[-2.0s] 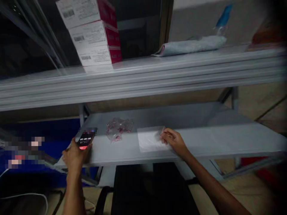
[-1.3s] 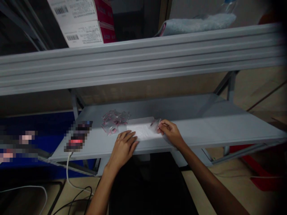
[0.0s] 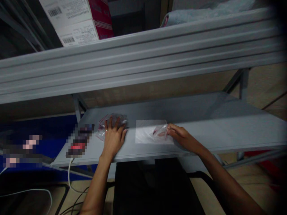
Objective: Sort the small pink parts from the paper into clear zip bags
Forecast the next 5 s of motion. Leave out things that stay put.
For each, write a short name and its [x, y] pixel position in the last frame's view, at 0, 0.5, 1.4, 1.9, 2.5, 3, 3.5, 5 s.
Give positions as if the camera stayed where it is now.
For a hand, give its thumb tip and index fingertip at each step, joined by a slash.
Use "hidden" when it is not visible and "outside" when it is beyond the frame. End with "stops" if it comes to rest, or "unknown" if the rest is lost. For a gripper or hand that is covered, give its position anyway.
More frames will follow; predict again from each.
clear zip bag: [161, 131] [151, 132] [140, 120] [142, 120] [142, 120] [142, 119] [143, 120] [145, 117]
left hand: [127, 131]/[128, 125] [142, 145]/[145, 141] [136, 119]/[138, 118] [139, 124]/[137, 113] [138, 123]/[136, 112] [137, 121]/[137, 114] [143, 125]/[141, 124] [142, 125]/[142, 123]
right hand: [168, 132]/[166, 136] [155, 132]/[155, 138] [144, 121]/[147, 119] [149, 119]/[147, 120] [148, 125]/[150, 125] [148, 125]/[149, 118] [148, 125]/[149, 122] [148, 122]/[149, 123]

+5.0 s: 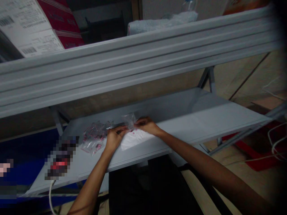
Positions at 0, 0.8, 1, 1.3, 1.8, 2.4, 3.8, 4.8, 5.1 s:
clear zip bag: [130, 121] [163, 119] stops
clear zip bag: hidden hidden hidden [102, 141] [126, 135] [117, 147] [125, 126] [126, 125] [126, 124]
left hand: [128, 130]/[128, 128] [103, 142]/[103, 138] [97, 140]/[97, 137] [96, 145]/[94, 142] [116, 141]/[116, 140] [118, 148]/[118, 150] [121, 130]/[118, 127] [119, 127]/[118, 123] [126, 132]/[124, 130]
right hand: [134, 126]/[135, 127] [168, 120]/[168, 115] unknown

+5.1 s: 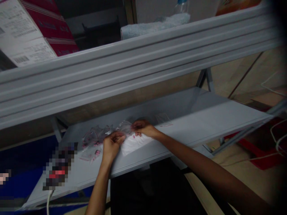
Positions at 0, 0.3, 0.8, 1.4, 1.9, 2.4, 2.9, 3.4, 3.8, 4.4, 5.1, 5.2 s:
white paper sheet: [136, 142] [136, 142] [136, 142] [136, 142] [136, 139] [128, 141] [133, 141] stops
clear zip bag: [126, 128] [127, 126] [151, 101] [164, 119] stops
clear zip bag: hidden hidden hidden hidden hidden [87, 155] [83, 156] [126, 155] [126, 152] [132, 153] [132, 157] [133, 156]
left hand: [126, 137]/[123, 134] [126, 134]/[124, 132] [136, 114]/[138, 112] [130, 123]/[134, 124] [124, 133]/[127, 132] [121, 153]/[126, 147] [88, 151]/[85, 147] [128, 157]/[123, 144] [122, 157]/[123, 156] [130, 164]/[132, 161] [131, 164]/[132, 160] [133, 165]/[135, 163]
right hand: [131, 131]/[132, 129] [132, 130]/[132, 129] [152, 106]/[153, 107] [168, 119]/[168, 115] [147, 128]/[145, 125] [140, 140]/[136, 133] [145, 137]/[139, 133] [133, 150]/[131, 146] [135, 148]/[132, 147] [134, 158]/[132, 164] [132, 161]/[132, 152] [132, 162]/[132, 150]

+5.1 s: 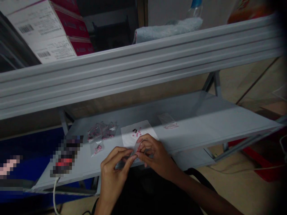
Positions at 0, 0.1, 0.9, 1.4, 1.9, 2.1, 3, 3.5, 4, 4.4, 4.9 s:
clear zip bag: [136, 150] [137, 149] [134, 155] [124, 140] [127, 127] [128, 126] [129, 125] [129, 125] [133, 114] [148, 115] [166, 119]
left hand: [134, 157]/[135, 153] [136, 158]/[138, 157] [128, 158]/[128, 166] [121, 139]/[119, 133] [125, 132]/[119, 125] [126, 131]/[121, 125] [123, 127]/[119, 122] [128, 132]/[128, 131] [124, 128]/[126, 125] [126, 130]/[132, 126] [103, 144]/[101, 138]
right hand: [136, 153]/[136, 146] [136, 154]/[136, 144] [144, 157]/[137, 157] [134, 135]/[125, 136] [134, 128]/[137, 125] [135, 129]/[136, 121] [136, 127]/[137, 126] [136, 127]/[137, 127] [139, 121]/[139, 122] [156, 120]/[155, 116] [176, 121]/[173, 118]

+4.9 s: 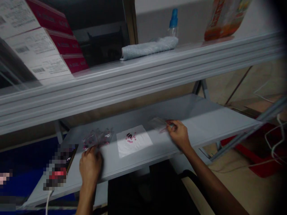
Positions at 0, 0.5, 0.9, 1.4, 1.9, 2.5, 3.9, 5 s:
clear zip bag: [159, 124] [164, 123] [166, 121] stops
clear zip bag: [91, 156] [89, 155] [90, 151] [129, 165] [132, 164] [135, 168] [124, 145] [124, 134]
left hand: [98, 153]/[97, 147] [91, 154]/[91, 149] [88, 153]/[86, 147] [125, 154]/[126, 151] [133, 163]/[134, 172] [135, 166]/[137, 175] [124, 155]/[123, 151] [118, 139]/[115, 135]
right hand: [168, 125]/[166, 123] [160, 132]/[158, 127] [153, 134]/[149, 128] [138, 169]/[140, 173] [132, 173]/[135, 176] [135, 171]/[139, 176] [130, 138]/[126, 141] [130, 133]/[129, 129]

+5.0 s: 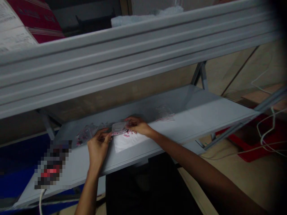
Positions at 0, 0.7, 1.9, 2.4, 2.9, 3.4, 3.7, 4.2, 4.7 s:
left hand: [113, 134]/[110, 129] [112, 130]/[109, 127] [118, 135]/[112, 130] [120, 135]/[115, 127] [119, 133]/[113, 125] [122, 133]/[115, 123] [119, 133]/[112, 125] [121, 135]/[117, 125] [122, 134]/[119, 125]

